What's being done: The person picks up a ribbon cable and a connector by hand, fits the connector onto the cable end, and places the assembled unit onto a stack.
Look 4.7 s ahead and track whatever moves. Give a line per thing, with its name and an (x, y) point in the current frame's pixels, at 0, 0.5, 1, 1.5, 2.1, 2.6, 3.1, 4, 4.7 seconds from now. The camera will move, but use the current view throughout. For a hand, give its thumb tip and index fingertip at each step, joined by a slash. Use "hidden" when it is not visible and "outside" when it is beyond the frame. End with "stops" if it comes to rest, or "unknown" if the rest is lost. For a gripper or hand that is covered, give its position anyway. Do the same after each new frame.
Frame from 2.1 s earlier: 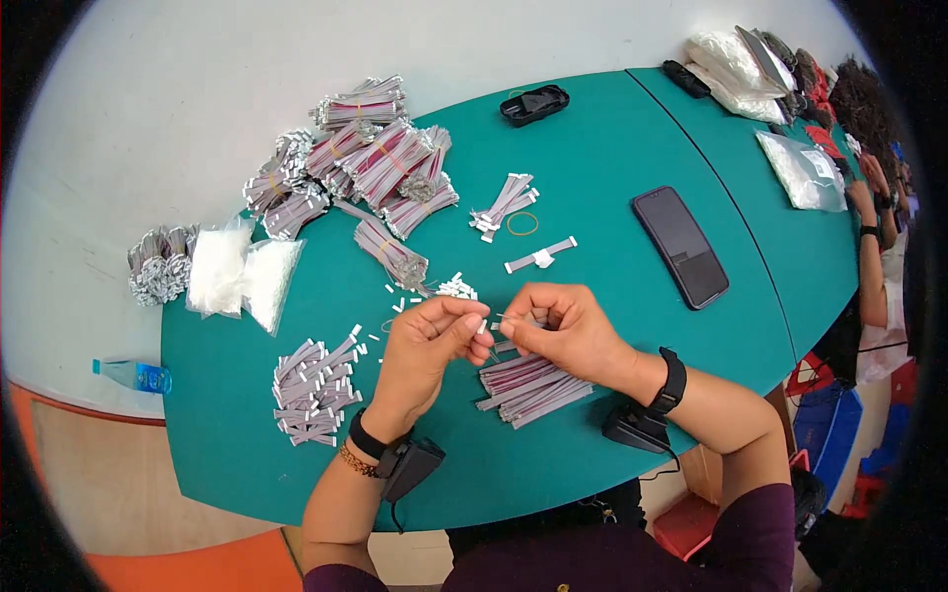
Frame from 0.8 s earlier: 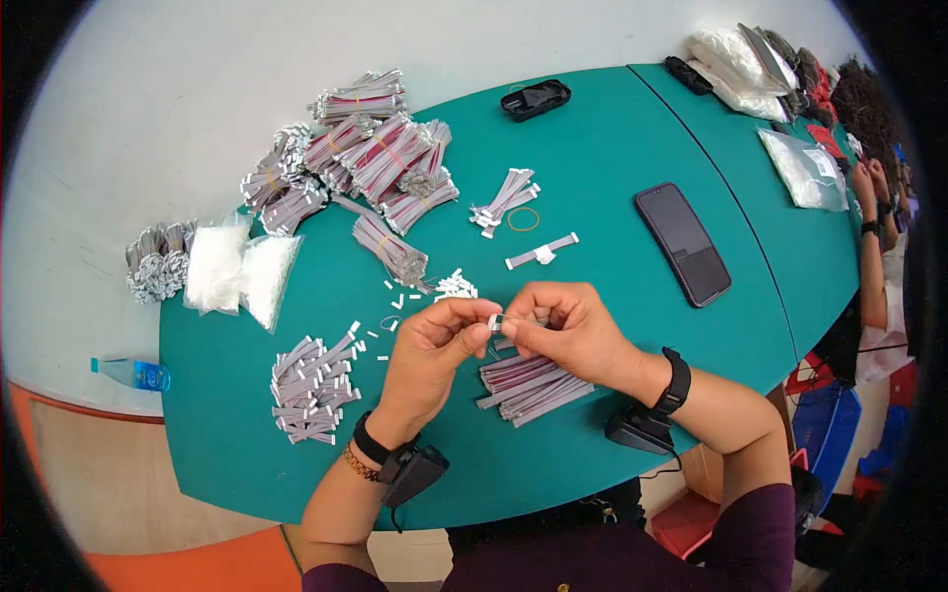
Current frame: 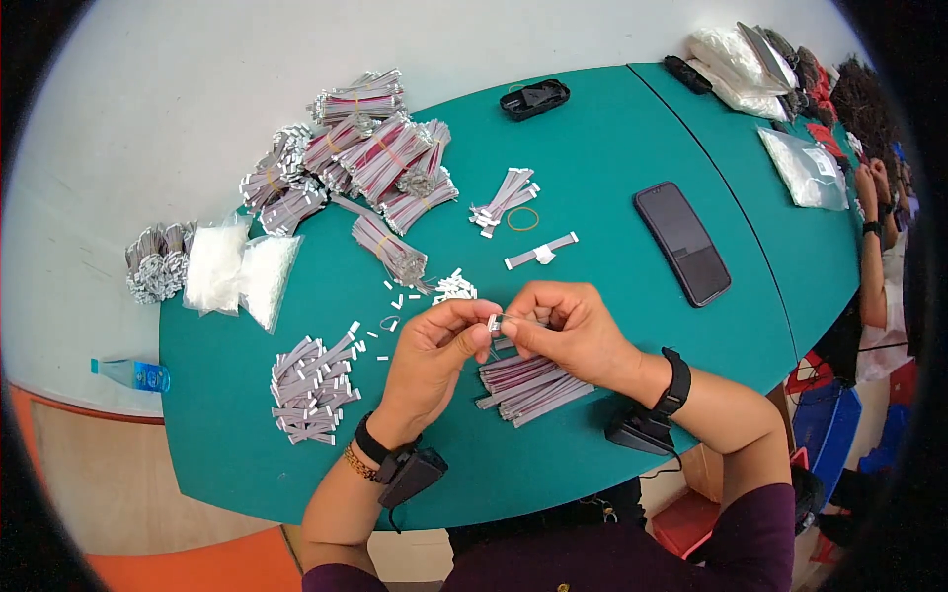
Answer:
right hand: (506, 327)/(514, 336) (506, 329)/(514, 335) (506, 332)/(517, 336) (509, 329)/(526, 339) (510, 332)/(523, 337) (505, 330)/(515, 337) (502, 336)/(507, 344) (503, 328)/(495, 343) (501, 332)/(497, 345)

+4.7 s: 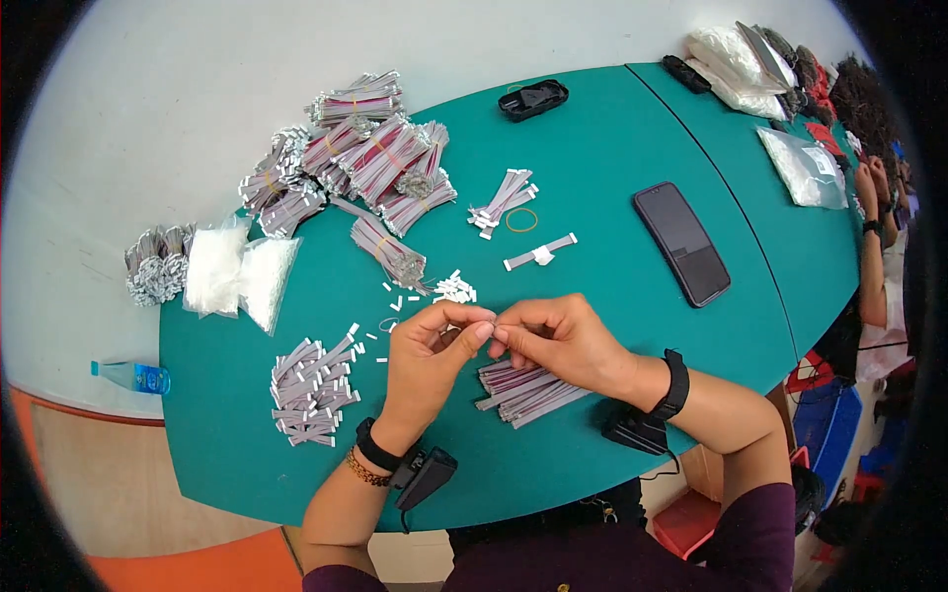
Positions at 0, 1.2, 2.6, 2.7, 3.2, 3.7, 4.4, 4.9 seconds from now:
left hand: (487, 328)/(487, 319) (486, 329)/(488, 318) (488, 330)/(488, 315) (488, 330)/(488, 316) (486, 327)/(488, 316) (480, 323)/(488, 326) (476, 327)/(484, 341) (478, 328)/(483, 343)

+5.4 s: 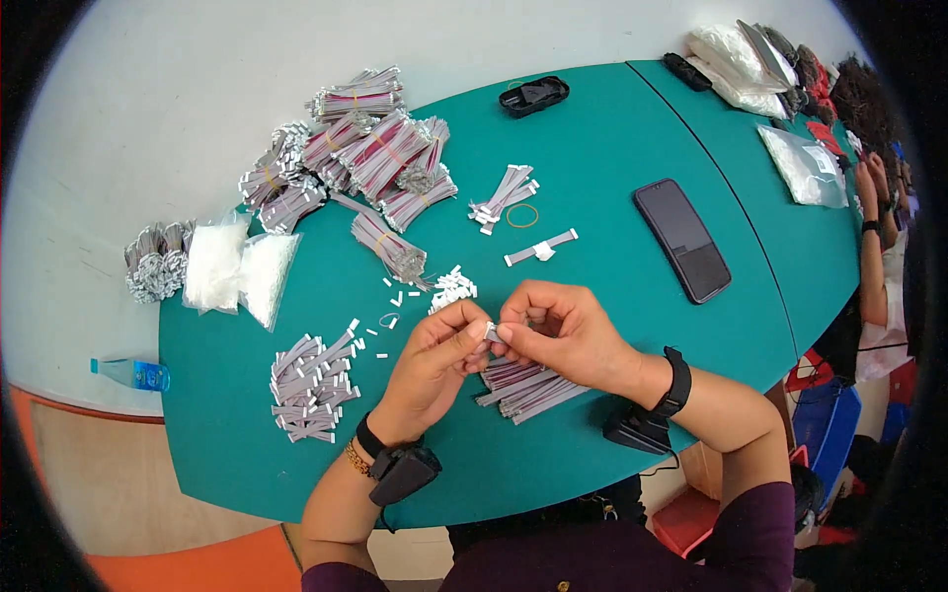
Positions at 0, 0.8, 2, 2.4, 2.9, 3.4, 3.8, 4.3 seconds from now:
grey ribbon cable: (496, 333) (497, 332) (497, 333) (497, 337) (494, 324) (492, 319) (492, 309) (456, 304)
small white connector: (489, 329) (491, 327) (493, 329) (491, 334) (486, 320) (483, 316) (450, 312) (408, 307)
left hand: (479, 322)/(484, 338) (483, 322)/(487, 336) (490, 327)/(487, 337) (491, 331)/(485, 339) (480, 316)/(478, 327) (482, 312)/(477, 322) (485, 301)/(480, 309) (400, 308)/(404, 312)
right hand: (504, 332)/(510, 335) (505, 332)/(513, 333) (504, 333)/(512, 337) (502, 337)/(503, 339) (502, 327)/(503, 333) (498, 323)/(507, 333) (496, 313)/(510, 327) (500, 297)/(507, 304)

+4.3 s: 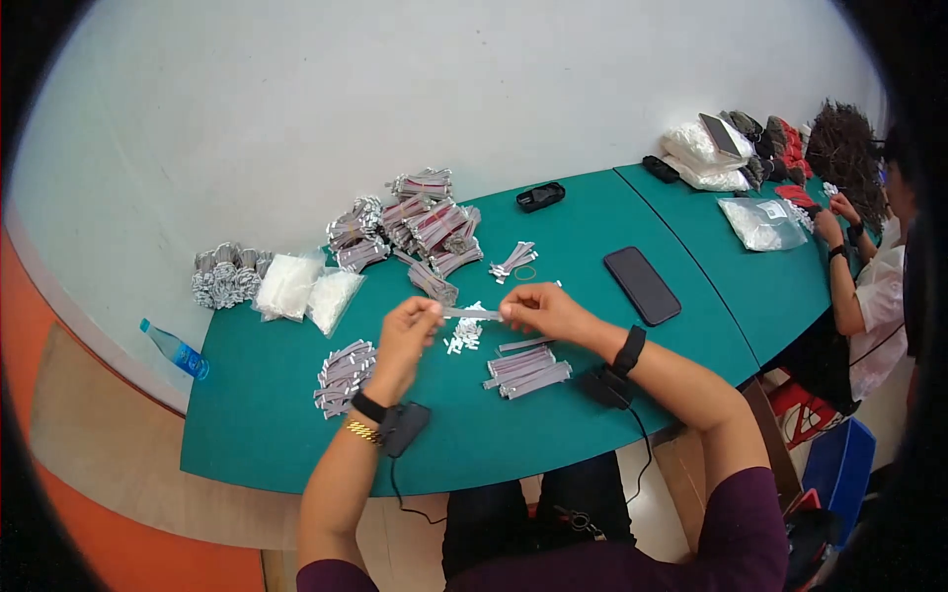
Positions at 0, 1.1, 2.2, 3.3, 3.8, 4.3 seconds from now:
grey ribbon cable: (523, 343) (517, 333) (514, 319) stops
left hand: (438, 309)/(439, 315) (397, 347)/(394, 345) (462, 353)/(458, 346) (502, 311)/(504, 309) (509, 313)/(511, 313) (507, 313)/(514, 315)
right hand: (503, 312)/(508, 320) (525, 332)/(531, 328) (514, 315)/(506, 317) (518, 320)/(521, 312) stops

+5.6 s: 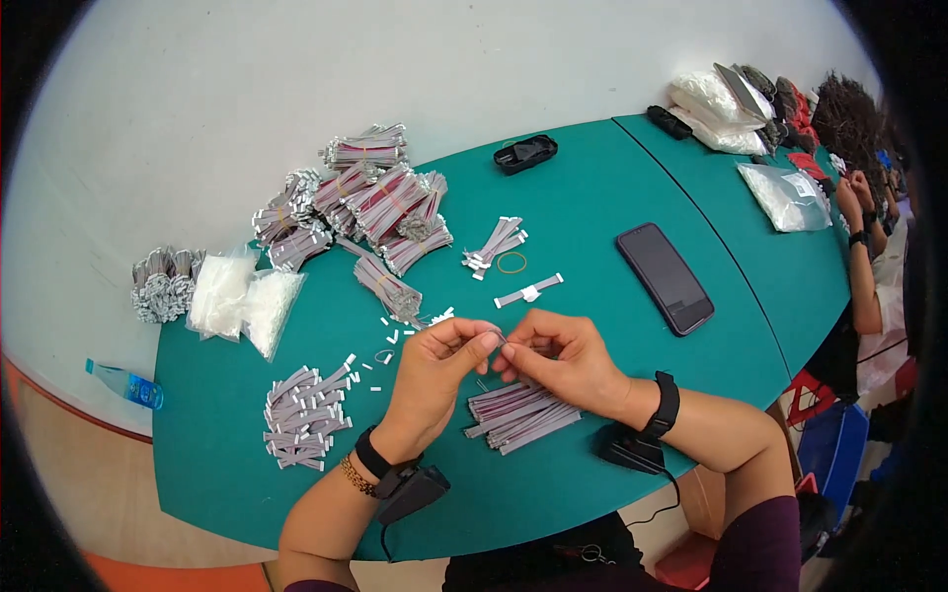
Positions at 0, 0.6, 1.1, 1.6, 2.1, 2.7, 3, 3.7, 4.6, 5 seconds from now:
grey ribbon cable: (507, 343) (507, 337) (513, 323) (506, 334) (509, 339) (506, 341) (516, 335) (511, 343) stops
small white connector: hidden hidden (502, 327) (498, 332) (502, 334) (505, 336) (507, 337) (487, 338) (496, 349) (496, 350)
right hand: (510, 351)/(509, 352) (508, 345)/(507, 350) (517, 330)/(516, 338) (514, 336)/(516, 342) (513, 344)/(520, 351) (510, 352)/(512, 356) (517, 344)/(520, 351) (515, 351)/(523, 361) stops

